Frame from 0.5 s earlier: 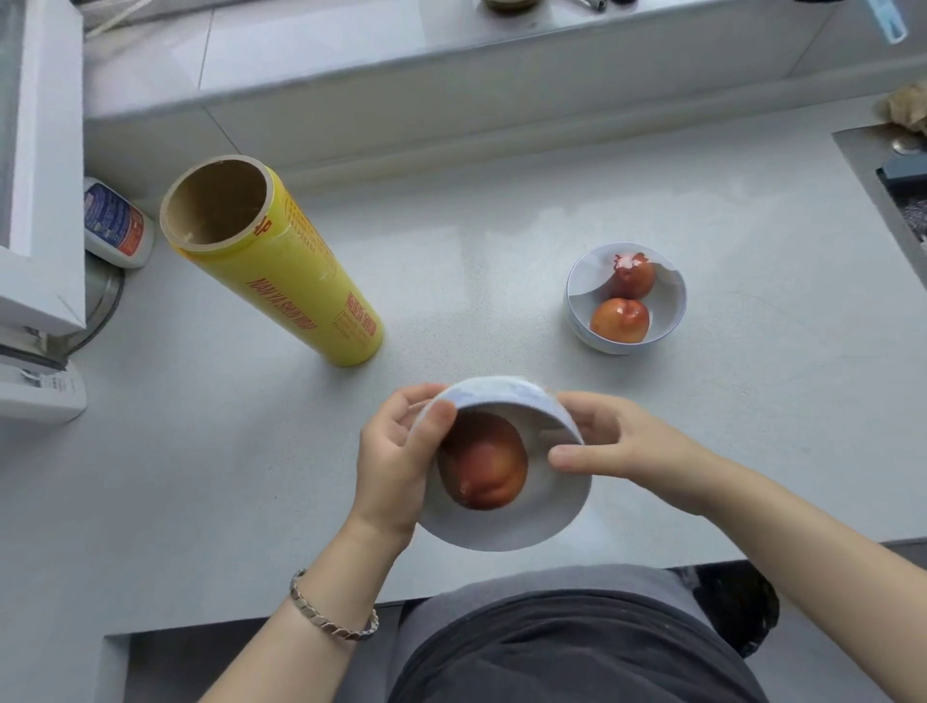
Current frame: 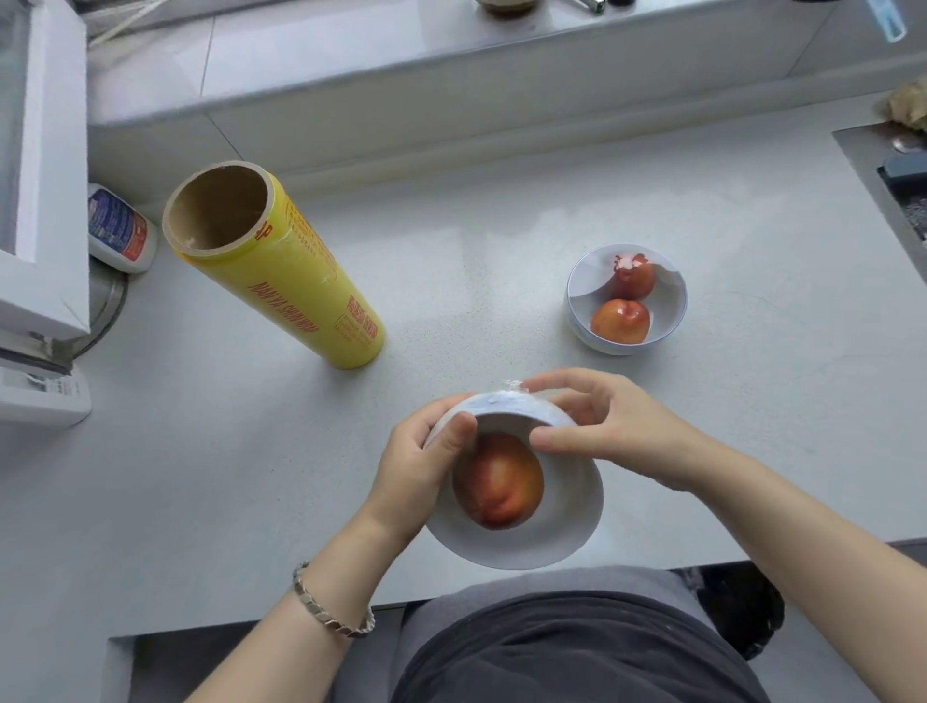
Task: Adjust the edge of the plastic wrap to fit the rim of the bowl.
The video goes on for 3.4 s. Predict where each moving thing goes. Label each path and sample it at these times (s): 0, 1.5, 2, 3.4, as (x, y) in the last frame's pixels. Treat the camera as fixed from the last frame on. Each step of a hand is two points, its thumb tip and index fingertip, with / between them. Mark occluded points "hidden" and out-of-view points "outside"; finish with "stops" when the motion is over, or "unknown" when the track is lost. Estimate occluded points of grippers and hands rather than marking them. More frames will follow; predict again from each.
white plastic-wrapped bowl with one nectarine: (513, 478) (506, 478) (506, 488) (508, 348)
left hand: (485, 407)/(493, 400) (498, 461)/(476, 403) (498, 464)/(442, 379) (444, 341)/(443, 355)
right hand: (522, 442)/(506, 398) (568, 366)/(563, 373) (516, 416)/(471, 426) (563, 354)/(543, 360)

